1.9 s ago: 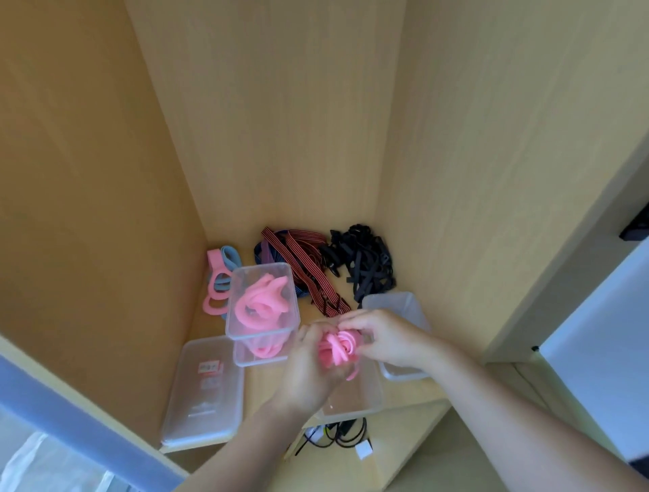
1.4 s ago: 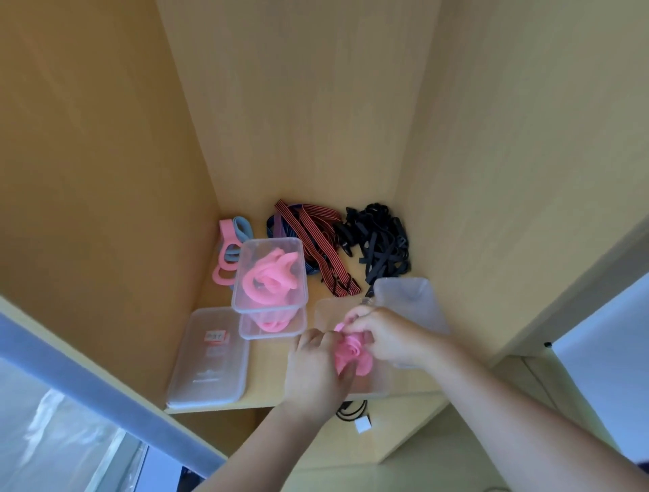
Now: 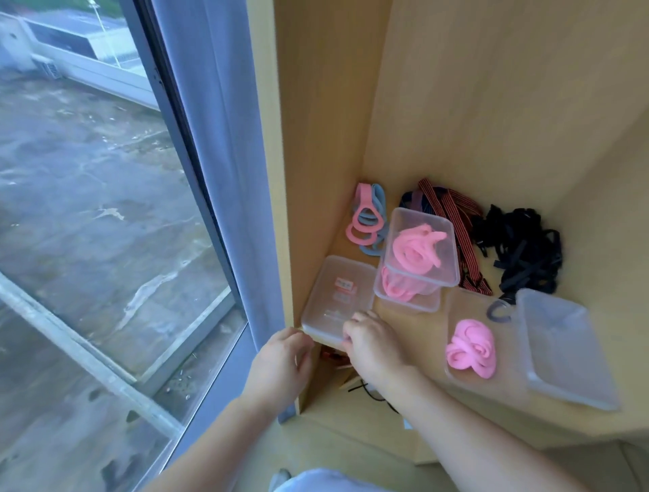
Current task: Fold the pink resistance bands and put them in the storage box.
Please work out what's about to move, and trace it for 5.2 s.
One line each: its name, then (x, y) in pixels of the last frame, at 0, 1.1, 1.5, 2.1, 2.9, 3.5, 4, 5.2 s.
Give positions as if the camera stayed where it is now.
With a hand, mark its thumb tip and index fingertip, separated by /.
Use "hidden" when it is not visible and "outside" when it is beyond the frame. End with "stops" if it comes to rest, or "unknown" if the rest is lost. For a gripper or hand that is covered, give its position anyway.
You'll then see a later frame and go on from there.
rolled bundle of pink resistance bands: (472, 348) (472, 348) (472, 348) (472, 348) (472, 348) (465, 340) (464, 340) (499, 257)
clear plastic storage box: (485, 345) (485, 345) (485, 345) (485, 345) (485, 345) (484, 342) (479, 338) (515, 257)
clear plastic lid: (339, 299) (347, 311) (406, 347) (502, 351) (481, 340) (470, 337) (467, 335) (502, 251)
left hand: (306, 352)/(312, 356) (317, 334)/(305, 301) (360, 382)/(368, 356) (476, 396)/(459, 337) (473, 390)/(488, 373) (472, 381)/(464, 368) (489, 382)/(471, 352) (493, 301)/(523, 282)
right hand: (350, 357)/(351, 353) (355, 368)/(367, 365) (444, 301)/(436, 273) (514, 290)/(497, 292) (484, 297)/(474, 295) (483, 295)/(453, 274) (463, 292)/(452, 272) (513, 206)/(493, 213)

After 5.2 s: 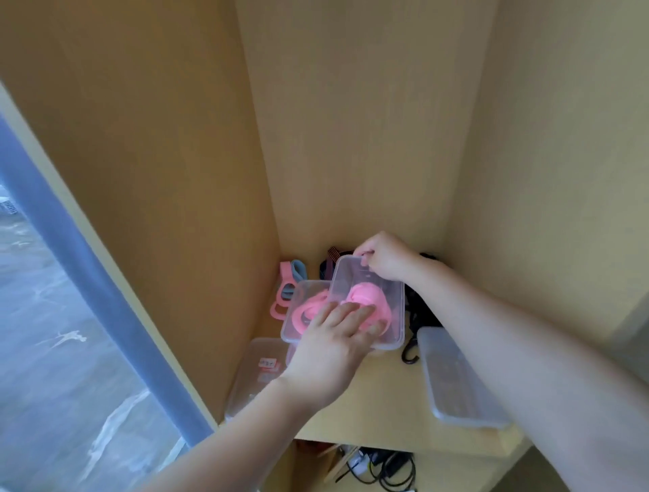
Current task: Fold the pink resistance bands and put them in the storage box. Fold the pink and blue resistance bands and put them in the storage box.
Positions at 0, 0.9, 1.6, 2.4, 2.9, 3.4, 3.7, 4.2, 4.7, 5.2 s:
rolled bundle of pink resistance bands: (368, 306) (324, 307) (324, 308) (318, 305) stops
clear plastic storage box: (366, 306) (321, 305) stops
clear plastic lid: (366, 301) (323, 302) (324, 299) (320, 295) stops
clear plastic storage box: (459, 378) (459, 378) (459, 378) (459, 378) (458, 375) (454, 372) (444, 352) (393, 375) (382, 389) (383, 382)
left hand: (362, 348)/(381, 325) (325, 343)/(328, 313) (319, 345)/(320, 306) (362, 353)/(369, 330) (397, 411)/(410, 398) (396, 396)/(410, 380) (408, 390)/(421, 361) (369, 413)/(371, 400) (345, 429)/(356, 406) (244, 437)/(261, 417)
right hand: (374, 261)/(361, 270) (321, 258)/(317, 265) (335, 266)/(338, 254) (394, 312)/(395, 293) (467, 431)/(453, 420) (461, 412)/(478, 435) (453, 411)/(447, 412) (430, 386)/(424, 358) (411, 395)/(399, 380) (305, 412)/(299, 413)

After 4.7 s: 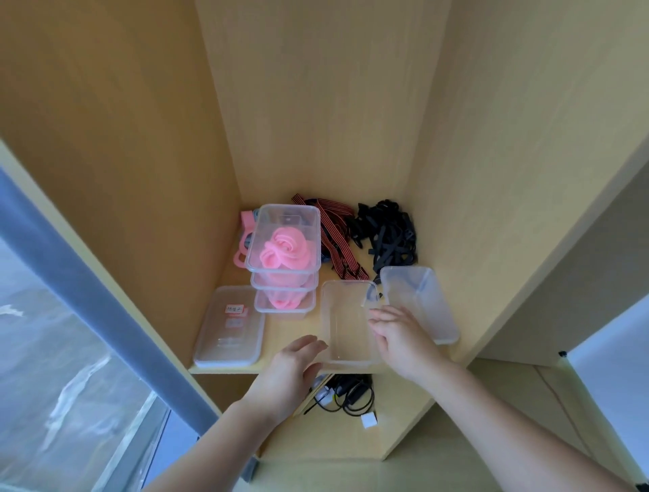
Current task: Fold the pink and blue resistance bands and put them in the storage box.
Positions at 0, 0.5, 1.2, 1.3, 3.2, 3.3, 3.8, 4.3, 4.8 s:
pink resistance band with loop handles: (245, 236) (245, 236) (245, 236) (245, 236) (248, 220) (247, 220) (251, 178) (244, 151) (248, 187)
left hand: (317, 359)/(327, 339) (217, 376)/(233, 357) (233, 231)/(250, 220) (235, 213)/(252, 203) unknown
right hand: (377, 326)/(366, 314) (278, 348)/(272, 350) (278, 183)/(273, 186) (284, 171)/(277, 173) (263, 236)/(263, 237) (262, 233)/(262, 235) (253, 176)/(250, 174) (244, 123)/(238, 112) (274, 208)/(268, 209)

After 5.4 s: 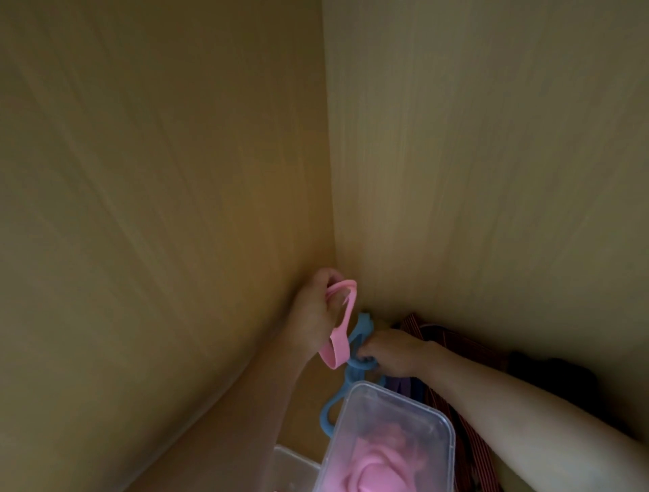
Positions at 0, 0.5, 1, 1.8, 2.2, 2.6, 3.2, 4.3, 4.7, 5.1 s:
pink resistance band with loop handles: (340, 331) (348, 322) (342, 304) (336, 332) (339, 334) (338, 320) (383, 300) outside hidden hidden
blue resistance band with loop handles: (358, 348) (385, 339) (405, 329) (351, 360) (353, 370) (369, 400) (347, 402) hidden hidden hidden
blue resistance band with loop handles: hidden hidden (403, 381) (403, 381) (396, 377) (404, 282) (561, 107) hidden hidden hidden
left hand: (345, 287)/(345, 282) (346, 278)/(349, 269) (339, 231)/(341, 226) (344, 272)/(339, 259) (346, 274)/(343, 261) (358, 248)/(355, 238) (369, 184)/(388, 154) unknown
right hand: (373, 364)/(373, 365) (390, 306)/(384, 300) (389, 230)/(385, 226) (378, 334)/(379, 330) (407, 364)/(408, 367) (421, 278)/(402, 272) (498, 118)/(489, 122) unknown

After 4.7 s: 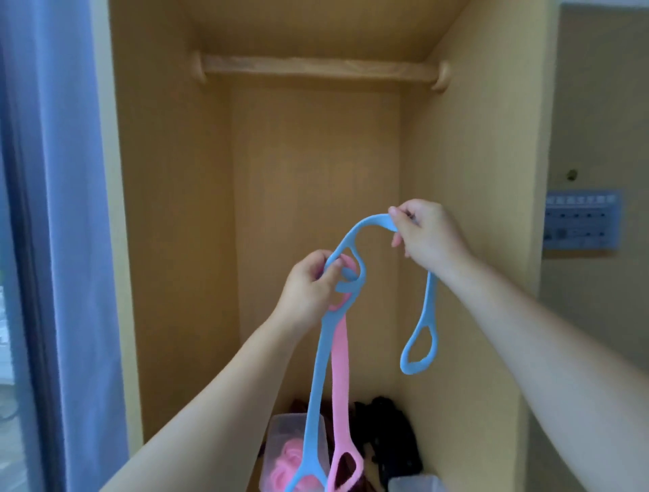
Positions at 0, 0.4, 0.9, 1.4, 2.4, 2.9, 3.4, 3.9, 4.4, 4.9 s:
pink resistance band with loop handles: (341, 375) (385, 395) (389, 472) (340, 439) (322, 442) outside (350, 458) (364, 464) outside (341, 482)
blue resistance band with loop handles: (319, 380) (373, 442) (347, 468) (360, 462) (329, 465) (332, 473) (330, 460) (344, 474) (324, 461) (320, 462)
blue resistance band with loop handles: (393, 220) (401, 435) (387, 480) (319, 462) (336, 471) (338, 478) (339, 464) (354, 487) (337, 473) (334, 471)
left hand: (336, 261)/(350, 267) (358, 308)/(383, 285) (338, 345)/(344, 297) (334, 344)/(330, 299) (315, 331)/(318, 307) (315, 319)/(325, 307) (320, 325)/(325, 325) (340, 375)/(345, 365) (342, 377)/(352, 376) (335, 367)/(345, 378)
right hand: (391, 206)/(391, 230) (393, 285)/(390, 281) (363, 325)/(364, 323) (351, 318)/(350, 317) (335, 327)/(327, 322) (337, 320)/(334, 313) (345, 324)/(339, 314) (350, 324)/(344, 307) (359, 317)/(347, 302) (350, 319)/(338, 308)

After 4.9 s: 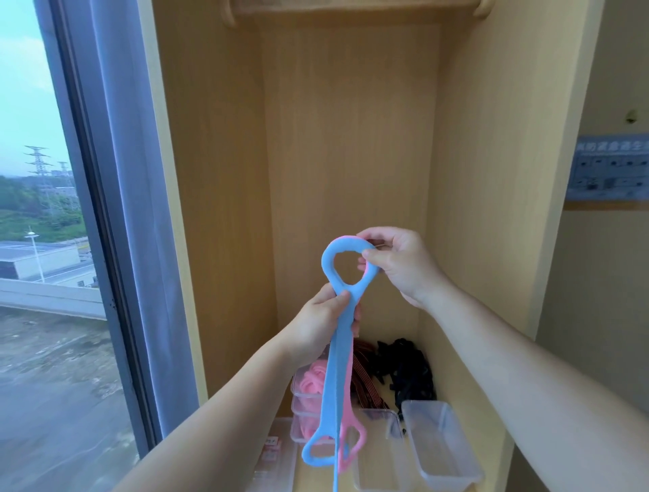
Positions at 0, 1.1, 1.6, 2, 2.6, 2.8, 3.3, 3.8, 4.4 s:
pink resistance band with loop handles: (349, 375) (351, 379) (339, 381) (338, 315) (351, 356) (357, 371) (353, 359) (367, 384) (376, 392)
blue resistance band with loop handles: (333, 360) (335, 379) (331, 376) (347, 383) (342, 379) (347, 381) (345, 383) (359, 384) (357, 387)
blue resistance band with loop handles: (341, 360) (341, 379) (334, 376) (351, 383) (347, 379) (352, 381) (350, 382) (363, 384) (362, 387)
left hand: (349, 292)/(358, 302) (345, 289)/(353, 309) (320, 308)/(323, 307) (321, 342)/(328, 312) (329, 344)/(332, 308) (328, 346)/(330, 307) (337, 334)/(338, 327) (346, 343)/(338, 323) (337, 336)/(331, 325)
right hand: (364, 252)/(353, 241) (357, 301)/(345, 302) (331, 293)/(305, 310) (317, 311)/(316, 329) (317, 315)/(320, 335) (322, 319)/(324, 339) (330, 328)/(322, 336) (333, 319)/(331, 339) (318, 318)/(327, 346)

